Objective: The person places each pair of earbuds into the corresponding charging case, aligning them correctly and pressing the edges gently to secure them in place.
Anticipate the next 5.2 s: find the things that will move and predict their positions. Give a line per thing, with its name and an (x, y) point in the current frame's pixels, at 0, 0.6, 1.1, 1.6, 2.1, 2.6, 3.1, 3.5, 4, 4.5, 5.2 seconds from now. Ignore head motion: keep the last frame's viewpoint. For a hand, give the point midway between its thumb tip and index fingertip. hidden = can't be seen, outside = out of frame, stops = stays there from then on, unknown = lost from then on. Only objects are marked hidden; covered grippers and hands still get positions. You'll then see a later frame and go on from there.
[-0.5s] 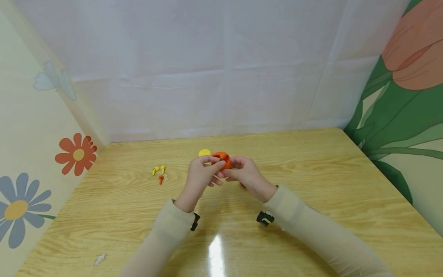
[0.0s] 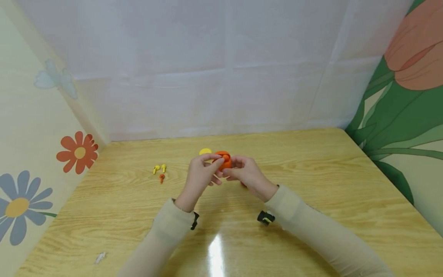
left hand: (227, 159) (223, 161) (201, 165) (187, 167) (177, 169) (168, 171) (163, 175) (161, 176) (162, 180) (164, 181) (165, 182)

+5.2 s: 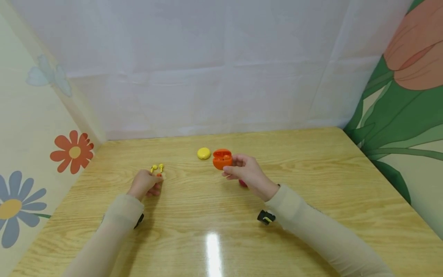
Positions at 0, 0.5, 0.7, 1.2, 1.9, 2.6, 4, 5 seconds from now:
orange earbud: (159, 175) (160, 173) (161, 172) (165, 172) (168, 173) (173, 171) (188, 167) (199, 164)
left hand: (163, 183) (164, 178) (165, 178) (169, 177) (173, 178) (178, 176) (196, 174) (207, 170)

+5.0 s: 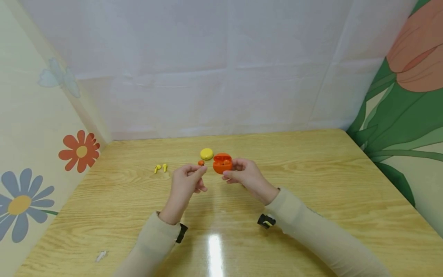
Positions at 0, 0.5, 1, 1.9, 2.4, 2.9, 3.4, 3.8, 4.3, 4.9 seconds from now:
orange charging case: (222, 164) (222, 164) (222, 165) (222, 164) (222, 165) (225, 163) (230, 166) (237, 161) (240, 157) (244, 155)
orange earbud: (201, 163) (204, 160) (211, 156) (215, 159) (217, 162) (221, 161) hidden hidden hidden hidden
left hand: (209, 169) (212, 165) (219, 163) (219, 162) (219, 161) (219, 157) (227, 159) (233, 158) (238, 156) (243, 155)
right hand: (227, 170) (227, 171) (225, 172) (226, 171) (226, 172) (229, 169) (235, 171) (242, 165) (248, 156) (253, 155)

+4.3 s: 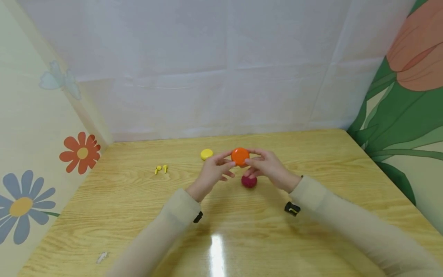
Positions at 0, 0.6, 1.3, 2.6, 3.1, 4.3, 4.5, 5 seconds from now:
orange charging case: (240, 157) (244, 155) (247, 155) (247, 161) (247, 165) stops
left hand: (238, 156) (243, 155) (247, 156) (247, 164) (247, 169) (228, 165) (220, 163) (205, 160)
right hand: (248, 156) (253, 155) (256, 155) (254, 161) (254, 165) (259, 158) (258, 154) (245, 150)

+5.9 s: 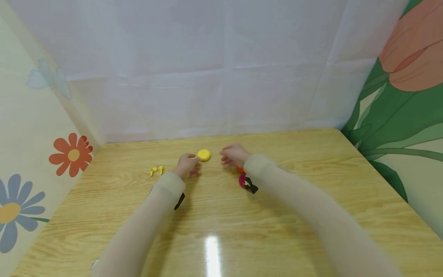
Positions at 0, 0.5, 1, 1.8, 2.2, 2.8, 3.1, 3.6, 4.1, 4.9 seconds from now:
yellow charging case: (204, 155) (204, 155) (203, 155) (204, 152) (205, 152) (209, 154) (212, 155) (217, 158) (219, 159) (221, 162)
left hand: (199, 158) (199, 156) (200, 156) (203, 154) (203, 153) (207, 154) (208, 153) (214, 153) (220, 155) (222, 157)
right hand: (223, 152) (218, 153) (211, 157) (211, 155) (210, 155) (213, 158) (216, 159) (222, 162) (224, 163) (224, 167)

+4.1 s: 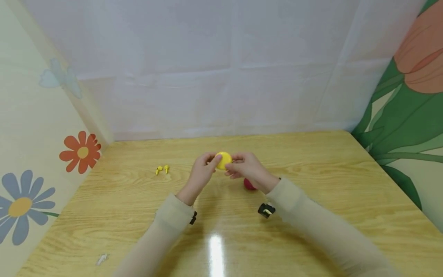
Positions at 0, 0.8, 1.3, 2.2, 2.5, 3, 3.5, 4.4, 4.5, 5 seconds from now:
left hand: (224, 156) (226, 158) (227, 158) (204, 166) (195, 172) (186, 181) (176, 180) (167, 175) stops

